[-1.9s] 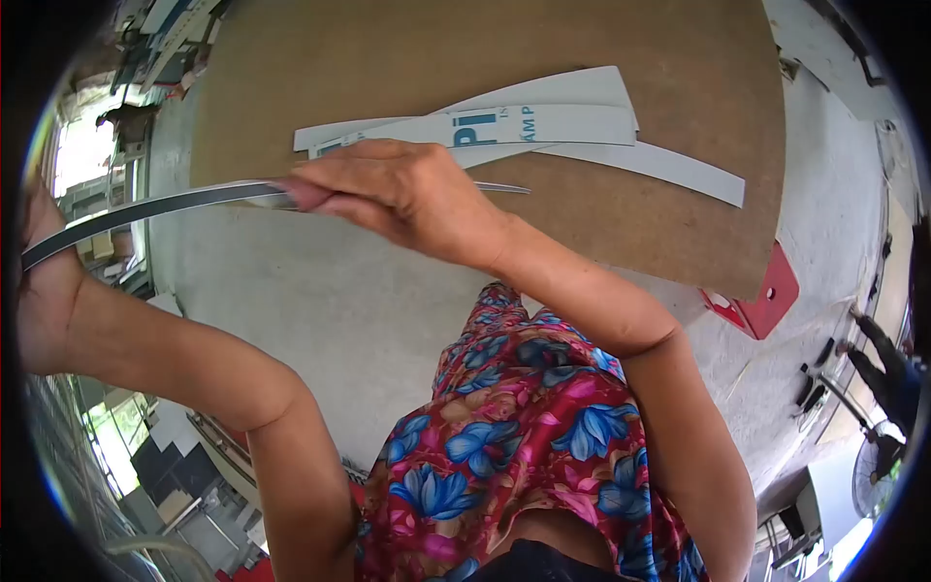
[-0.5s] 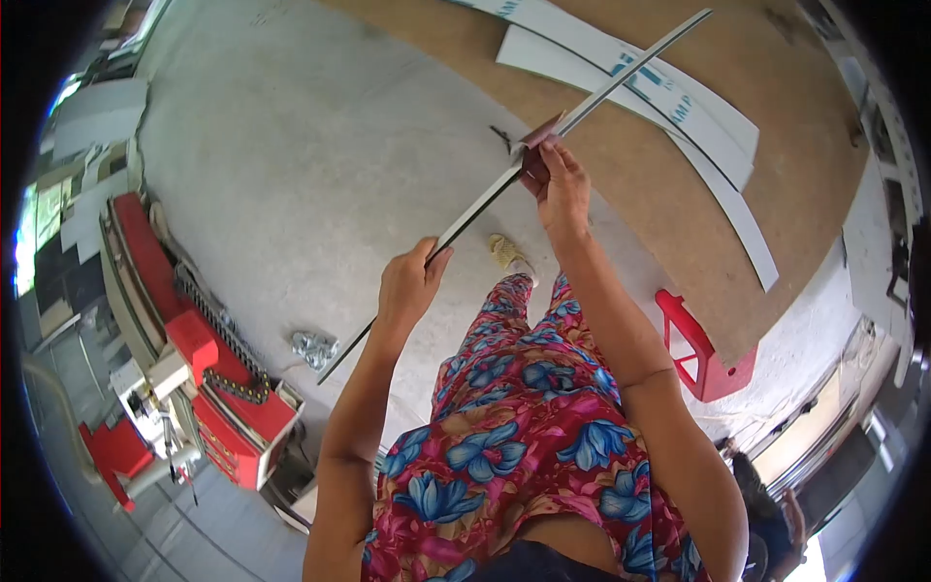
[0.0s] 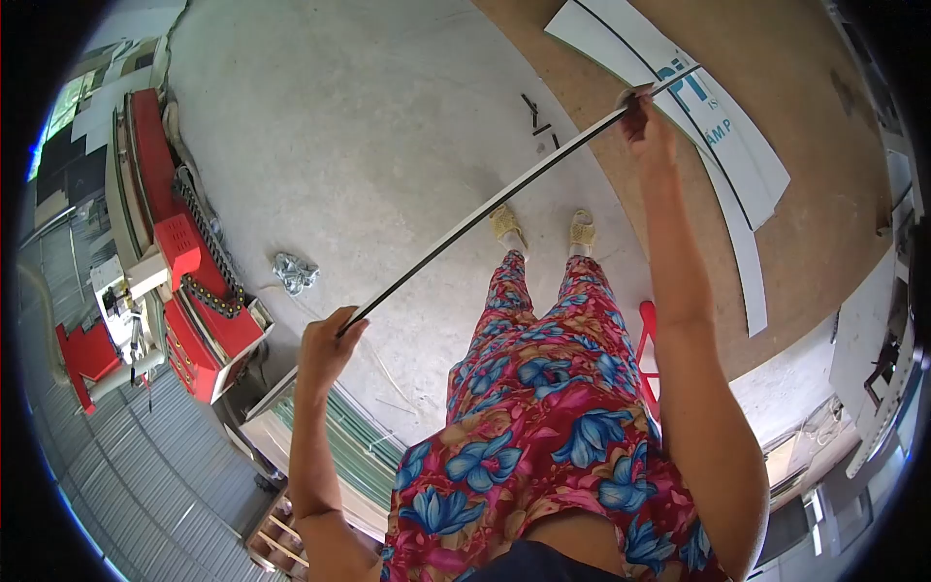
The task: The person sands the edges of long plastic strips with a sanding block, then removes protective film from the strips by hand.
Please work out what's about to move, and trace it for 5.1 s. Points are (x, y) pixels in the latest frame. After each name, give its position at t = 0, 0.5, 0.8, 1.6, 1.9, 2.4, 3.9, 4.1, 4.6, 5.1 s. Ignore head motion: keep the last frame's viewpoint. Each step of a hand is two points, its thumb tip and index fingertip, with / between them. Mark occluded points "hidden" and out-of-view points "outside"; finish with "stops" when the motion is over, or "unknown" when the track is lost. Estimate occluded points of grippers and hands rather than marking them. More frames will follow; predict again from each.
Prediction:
long thin white strip with dark edge: (487, 208) (458, 287) (432, 283) (402, 303) (410, 284) (377, 156) (755, 108) (754, 87) stops
folded reddish sandpaper: (634, 111) (739, 133) (547, 198) (446, 270) (447, 269) (584, 185) (791, 266) (789, 227) (491, 195) (519, 184)
left hand: (362, 322)/(357, 317) (312, 397)/(301, 398) (294, 395)/(279, 401) (285, 400)/(265, 406) (261, 401)/(237, 405) unknown
right hand: (643, 98)/(638, 94) (735, 134)/(732, 134) (569, 202)/(560, 185) (484, 255)/(464, 244) (482, 275)/(466, 258) (594, 215)/(611, 177) (784, 261)/(786, 260) (782, 226)/(787, 223) (500, 193)/(502, 188) (520, 183)/(524, 182)

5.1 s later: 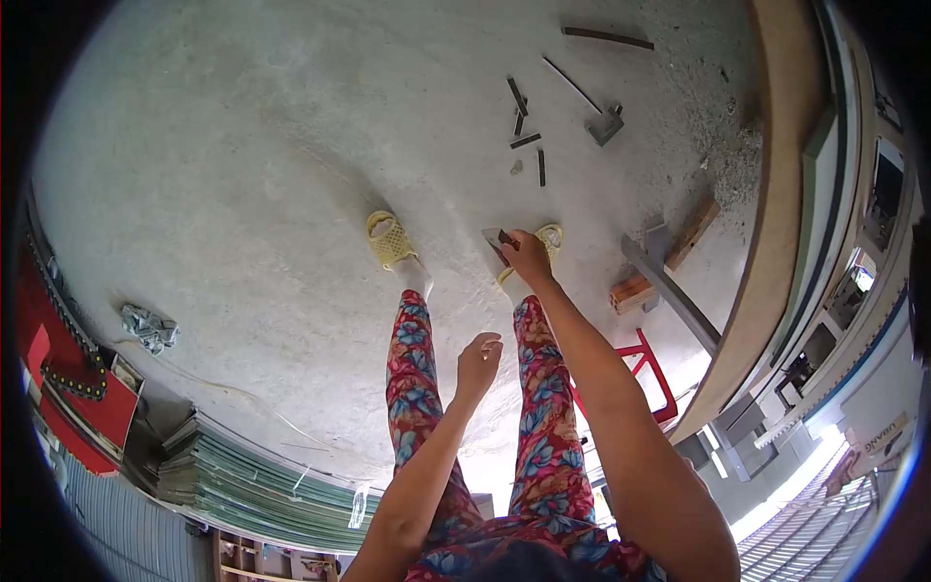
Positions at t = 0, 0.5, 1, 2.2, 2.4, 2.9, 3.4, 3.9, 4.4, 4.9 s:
folded reddish sandpaper: (499, 243) (521, 233) (548, 112) (518, 358) (644, 420) (787, 444) (773, 457) (746, 440) (750, 441) (752, 449)
short green and brown strip: (608, 36) (608, 36) (608, 36) (452, 264) (486, 243) (740, 354) (722, 368) (693, 399) (697, 365) (703, 368)
left hand: (498, 345)/(497, 338) (506, 318)/(508, 311) (517, 246)/(514, 227) (474, 297)/(482, 289) (590, 407)/(566, 358) (775, 475)/(791, 445) (759, 464)/(773, 438) (741, 490)/(753, 464) (742, 472)/(753, 447) (748, 477)/(748, 460)
right hand: (504, 246)/(506, 239) (520, 238)/(523, 228) (542, 111)/(547, 113) (532, 356)/(514, 338) (654, 435)/(643, 411) (798, 434)/(802, 417) (776, 455)/(779, 442) (747, 439)/(747, 439) (752, 440)/(751, 437) (753, 446)/(752, 445)

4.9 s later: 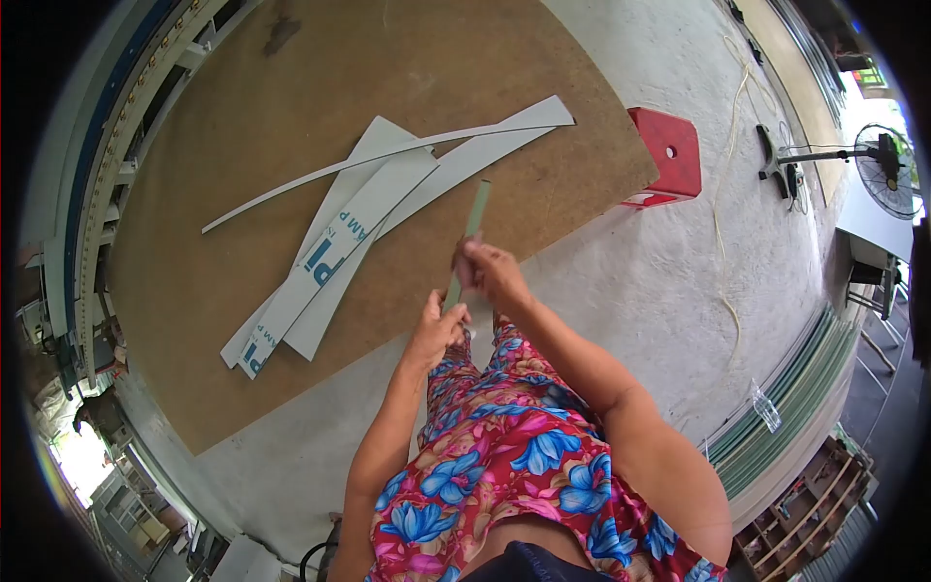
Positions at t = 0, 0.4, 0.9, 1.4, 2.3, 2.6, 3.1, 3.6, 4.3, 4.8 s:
long thin white strip with dark edge: (383, 153) (383, 153) (383, 153) (383, 153) (383, 153) (383, 153) (383, 153) (383, 153) (383, 153) (355, 157)
folded reddish sandpaper: (465, 262) (479, 258) (488, 256) (472, 281) (466, 234) (445, 253) (447, 249) (461, 234) (457, 220) (457, 220)
short green and brown strip: (467, 250) (476, 238) (471, 230) (426, 236) (450, 303) (443, 320) (436, 316) (405, 339) (390, 324) (374, 317)
left hand: (464, 306)/(457, 295) (466, 297)/(476, 290) (464, 289)/(477, 290) (426, 219)/(432, 227) (456, 286)/(460, 283) (443, 301)/(446, 301) (439, 301)/(441, 298) (395, 326)/(397, 327) (381, 313)/(388, 311) (366, 307)/(376, 303)
right hand: (475, 239)/(467, 253) (484, 237)/(477, 250) (482, 241)/(477, 248) (471, 295)/(469, 287) (462, 234)/(458, 248) (440, 254)/(437, 262) (447, 235)/(446, 243) (465, 240)/(465, 227) (391, 180)/(374, 163) (375, 163)/(363, 155)

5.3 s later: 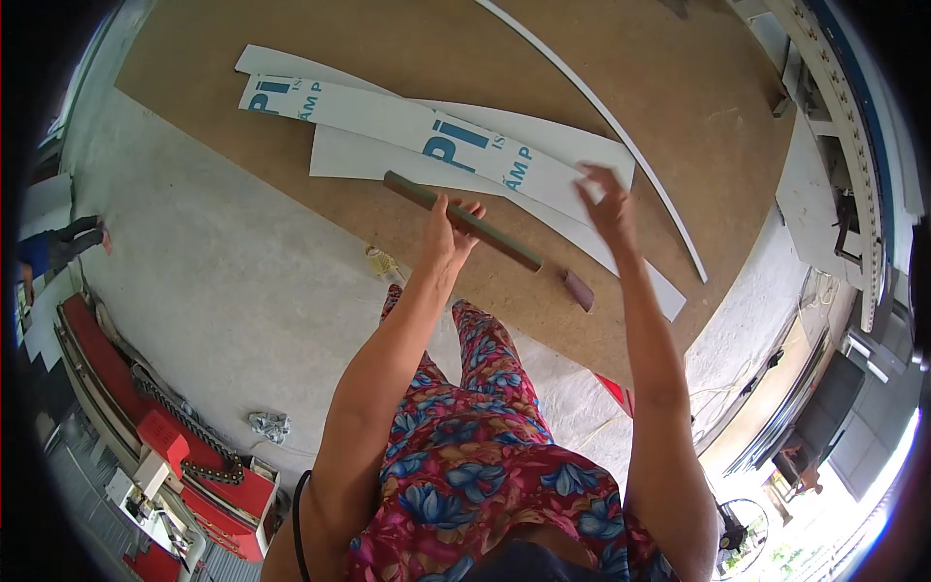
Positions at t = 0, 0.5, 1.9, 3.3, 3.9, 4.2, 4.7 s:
folded reddish sandpaper: (577, 290) (577, 290) (505, 319) (409, 249) (410, 248) (450, 281) (480, 312)
short green and brown strip: (463, 220) (519, 138) (535, 68) stops
wide white strip with blue-printed film: (439, 137) (439, 137) (439, 137) (442, 194) (435, 203) (457, 195) (421, 225)
left hand: (440, 195)/(457, 201) (489, 148)/(485, 161) (322, 138)/(296, 113) (249, 245)/(258, 253) (217, 285)/(237, 222) (84, 191)/(102, 125) unknown
right hand: (578, 185)/(588, 166) (580, 263)/(598, 242) (502, 331)/(506, 320) (424, 223)/(409, 231) (455, 212)/(432, 204) (526, 267)/(493, 206) (544, 317)/(544, 237)

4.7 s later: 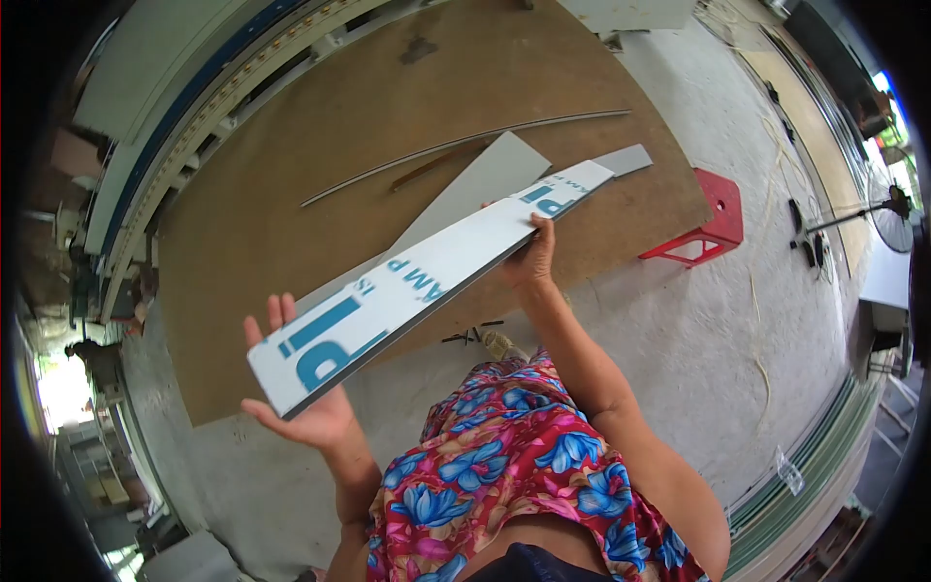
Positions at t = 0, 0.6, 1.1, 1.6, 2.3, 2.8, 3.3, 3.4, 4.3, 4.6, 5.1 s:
folded reddish sandpaper: (518, 252) (553, 268) (329, 340) (329, 306) (336, 331) (402, 238) (359, 311) (356, 315) (419, 267) (358, 307) (373, 313)
wide white strip with blue-printed film: (458, 255) (437, 248) (450, 239) (447, 239) (448, 241) (449, 242) (458, 231) (459, 233) (388, 257) (385, 258) (392, 257)
left hand: (235, 404)/(253, 314) (235, 372)/(247, 270) (246, 373)/(260, 270) (250, 372)/(261, 270) (260, 365)/(274, 264) (266, 362)/(271, 263) (274, 359)/(279, 265) (286, 350)/(280, 265) (189, 364)/(178, 269) (196, 364)/(183, 269) (213, 358)/(196, 266)
right hand: (535, 217)/(505, 201) (527, 266)/(526, 268) (326, 375)/(320, 342) (323, 338)/(334, 323) (330, 351)/(336, 333) (373, 276)/(385, 269) (353, 323)/(364, 310) (358, 320)/(362, 305) (413, 277)/(399, 267) (356, 319)/(337, 300) (382, 301)/(375, 292)

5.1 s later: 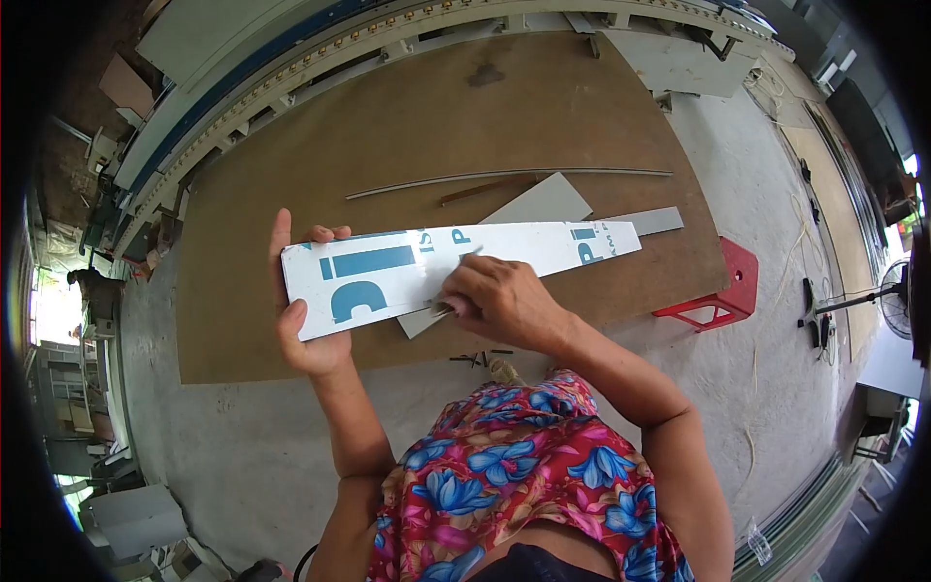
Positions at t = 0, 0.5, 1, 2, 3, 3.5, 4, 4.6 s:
folded reddish sandpaper: (455, 306) (663, 286) (635, 283) (581, 327) (631, 294) (629, 294) (648, 317) (634, 306)
wide white strip with blue-printed film: (465, 262) (474, 274) (523, 287) (479, 318) (478, 326) (485, 325) (493, 334) (510, 329)
left hand: (295, 308)/(291, 214) (236, 344)/(232, 220) (229, 409)/(199, 316) (215, 302)/(229, 294) (209, 288)/(220, 307) (209, 285)/(227, 305) (217, 276)/(232, 297) (225, 278)/(238, 303)
right hand: (464, 297)/(462, 287) (647, 280)/(647, 282) (622, 279)/(624, 277) (578, 327)/(582, 321) (624, 297)/(625, 298) (625, 296)/(625, 300) (637, 309)/(635, 317) (629, 310)/(631, 309)

